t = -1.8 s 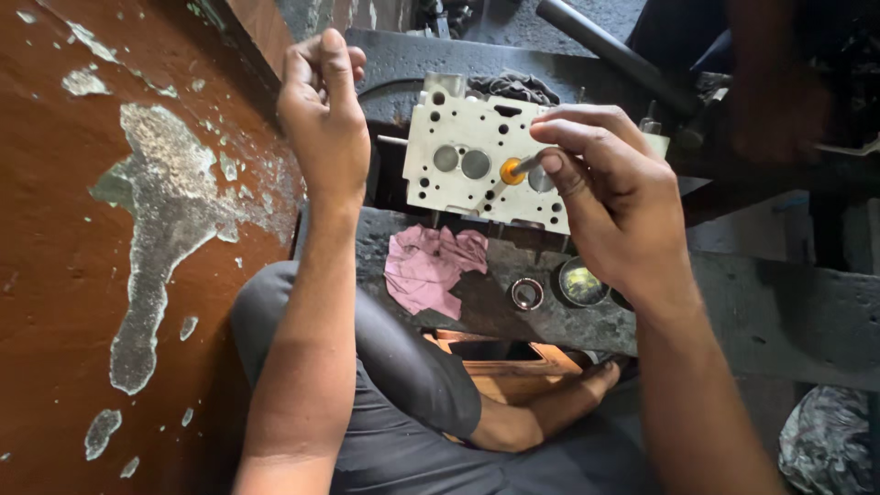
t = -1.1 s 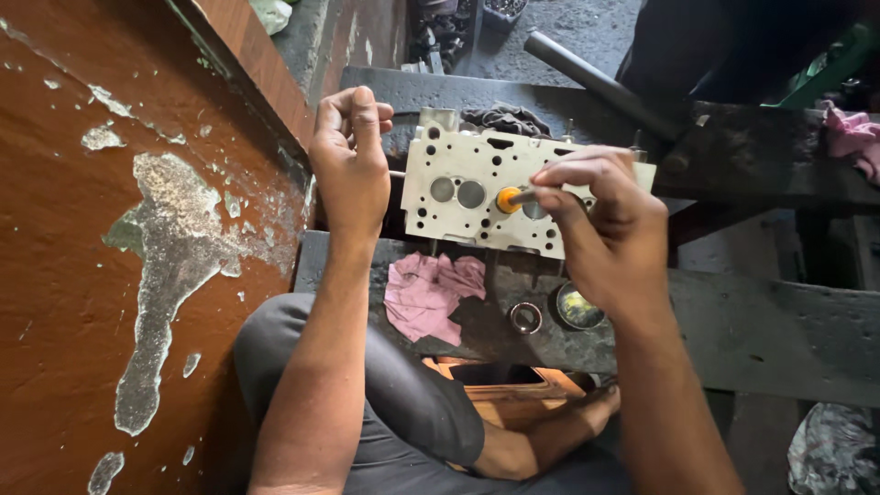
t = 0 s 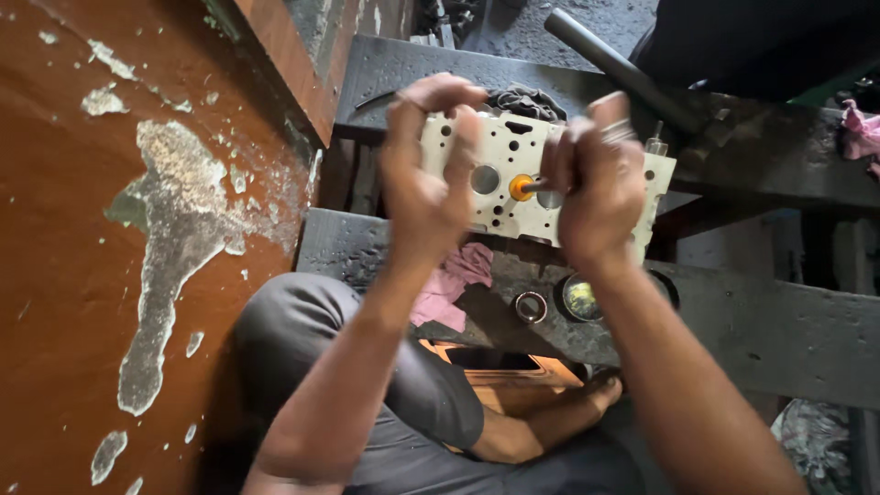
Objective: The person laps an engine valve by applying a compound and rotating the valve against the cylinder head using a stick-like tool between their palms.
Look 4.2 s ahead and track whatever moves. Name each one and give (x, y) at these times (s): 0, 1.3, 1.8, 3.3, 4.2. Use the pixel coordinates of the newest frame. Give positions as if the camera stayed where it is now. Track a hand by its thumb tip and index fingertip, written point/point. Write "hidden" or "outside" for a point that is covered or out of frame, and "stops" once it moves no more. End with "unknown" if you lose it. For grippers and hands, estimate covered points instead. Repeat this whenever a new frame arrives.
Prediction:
valve lapping stick with orange suction cup: (535, 186) (557, 191) (540, 181) (529, 190) (548, 174)
left hand: (470, 121)/(467, 97) (651, 277)/(607, 184) (656, 218)/(606, 116) (605, 201)/(587, 121) (637, 218)/(633, 149)
right hand: (628, 101)/(584, 137) (667, 115)/(647, 68) (634, 126)/(607, 84) (634, 117)/(636, 77) (666, 114)/(653, 75)

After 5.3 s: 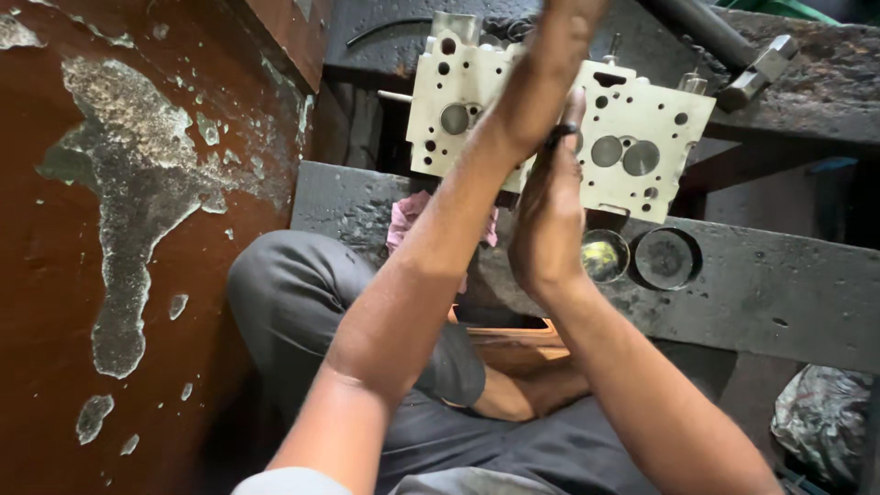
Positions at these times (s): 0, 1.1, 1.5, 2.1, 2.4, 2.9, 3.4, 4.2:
left hand: (605, 81)/outside (461, 32)/(427, 16) (461, 35)/(426, 11) (460, 43)/(425, 14) (461, 43)/(423, 13) (462, 47)/(428, 18) (462, 41)/(428, 15) (474, 22)/outside
right hand: (580, 128)/(578, 78) (571, 146)/(587, 140) (583, 134)/(575, 131) (570, 130)/(562, 130) (521, 136)/(583, 121) (565, 132)/(565, 125) (573, 146)/(590, 130) (627, 78)/(611, 143)

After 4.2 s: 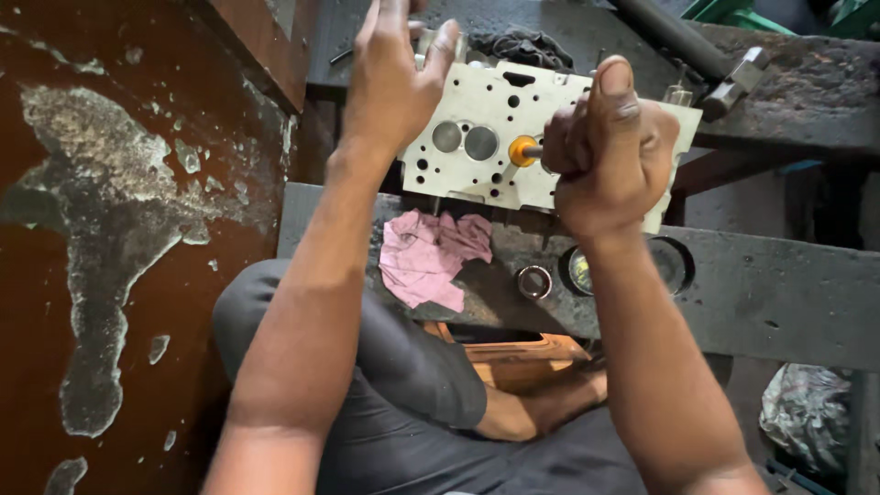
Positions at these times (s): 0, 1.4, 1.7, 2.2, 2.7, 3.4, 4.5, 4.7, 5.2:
valve lapping stick with orange suction cup: (535, 151) (545, 137) (549, 128) (538, 136) (537, 136) (529, 125) (539, 136) (560, 127) (555, 133)
left hand: (454, 23)/outside (587, 134)/(566, 116) (575, 133)/(574, 124) (581, 142)/(568, 118) (588, 143)/(553, 116) (527, 77)/(533, 60) (578, 134)/(553, 110) (556, 137)/(582, 129) (580, 133)/(573, 123)
right hand: (619, 81)/(603, 148) (582, 320)/(576, 270) (585, 318)/(579, 272) (563, 275)/(561, 179) (543, 236)/(543, 144) (519, 234)/(542, 143) (533, 224)/(563, 145) (522, 227)/(539, 159) (546, 227)/(557, 158)

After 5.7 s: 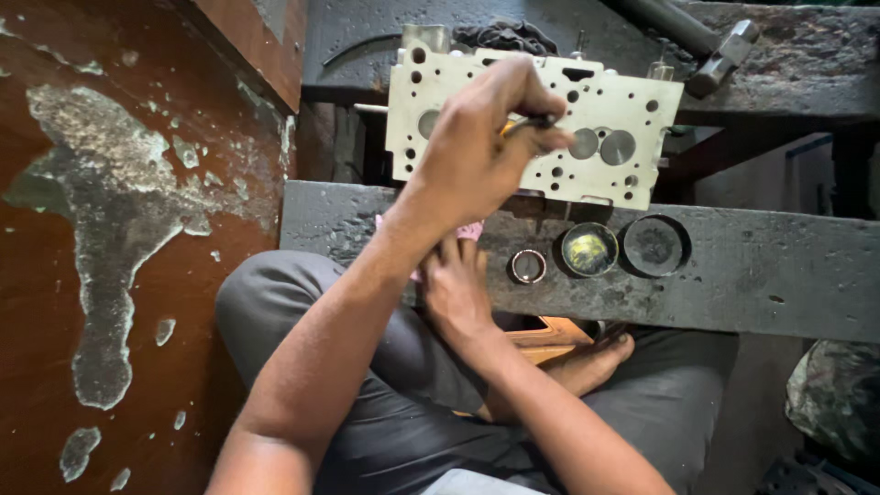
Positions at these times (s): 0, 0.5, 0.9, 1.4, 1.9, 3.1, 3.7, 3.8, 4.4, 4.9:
valve lapping stick with orange suction cup: (523, 124) (518, 120) (523, 121) (523, 117) (525, 127) (544, 104) (544, 115) (529, 107) (533, 131) (547, 137)
left hand: (571, 131)/(545, 106) (586, 197)/(530, 76) (612, 201)/(569, 86) (557, 72)/outside outside (516, 26)/outside (606, 159)/(558, 66) (616, 174)/(551, 78) outside (545, 105)/(521, 15)
right hand: (423, 272)/(424, 247) (601, 95)/(606, 78) (596, 68)/(577, 13) (580, 82)/(565, 31) (582, 78)/(575, 27) (603, 51)/(591, 3) outside outside (561, 101)/(539, 52) (594, 66)/(587, 20)

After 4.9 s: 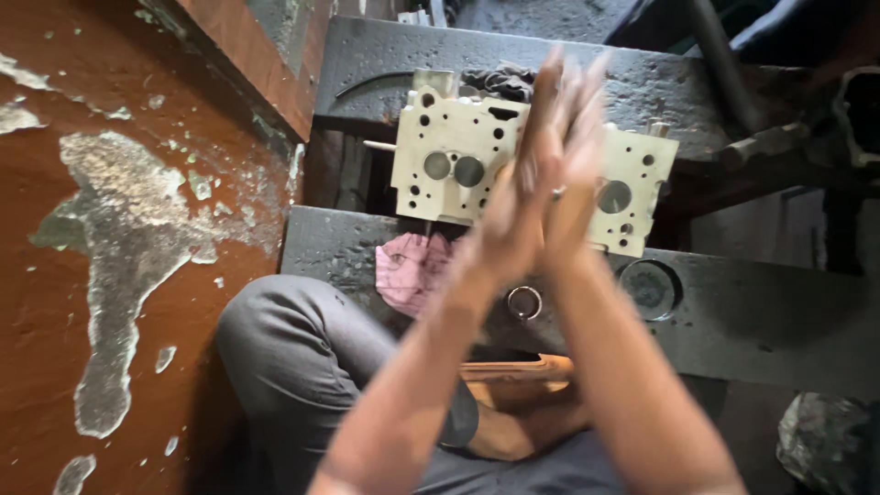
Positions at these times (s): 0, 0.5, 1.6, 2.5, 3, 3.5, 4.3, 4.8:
valve lapping stick with orange suction cup: (553, 190) (533, 165) (540, 169) (563, 167) (556, 161) (553, 163) stops
left hand: (551, 162)/(533, 76) (592, 224)/(539, 130) (539, 48)/(571, 1) (593, 173)/(584, 136) (569, 164)/(572, 153) unknown
right hand: (599, 123)/(595, 78) (654, 24)/outside (573, 142)/(570, 97) (686, 88)/(670, 58) (564, 322)/(562, 310) (541, 334)/(534, 296) stops

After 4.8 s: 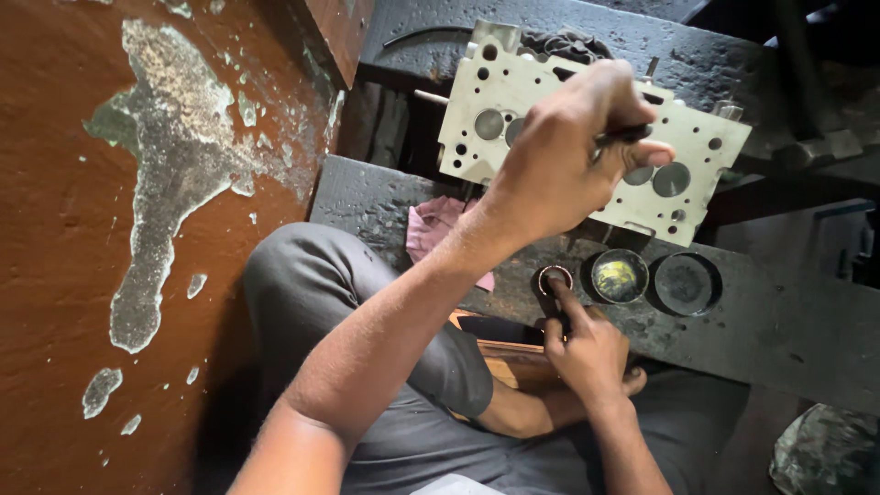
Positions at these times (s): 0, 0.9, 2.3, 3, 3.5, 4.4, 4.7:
valve lapping stick with orange suction cup: (616, 138) (605, 135) (594, 143) (588, 129) (606, 130) (611, 132) (603, 145)
left hand: (641, 138)/(642, 117) (627, 136)/(627, 120) (627, 147)/(623, 128) (606, 135)/(620, 119) (640, 145)/(626, 116) (646, 154)/(645, 120) (648, 167)/(622, 135)
right hand: (554, 322)/(555, 278) (554, 321)/(556, 275) (551, 320)/(549, 277) (546, 231)/(553, 203) (546, 210)/(554, 177) (532, 220)/(564, 180) (509, 241)/(515, 217)

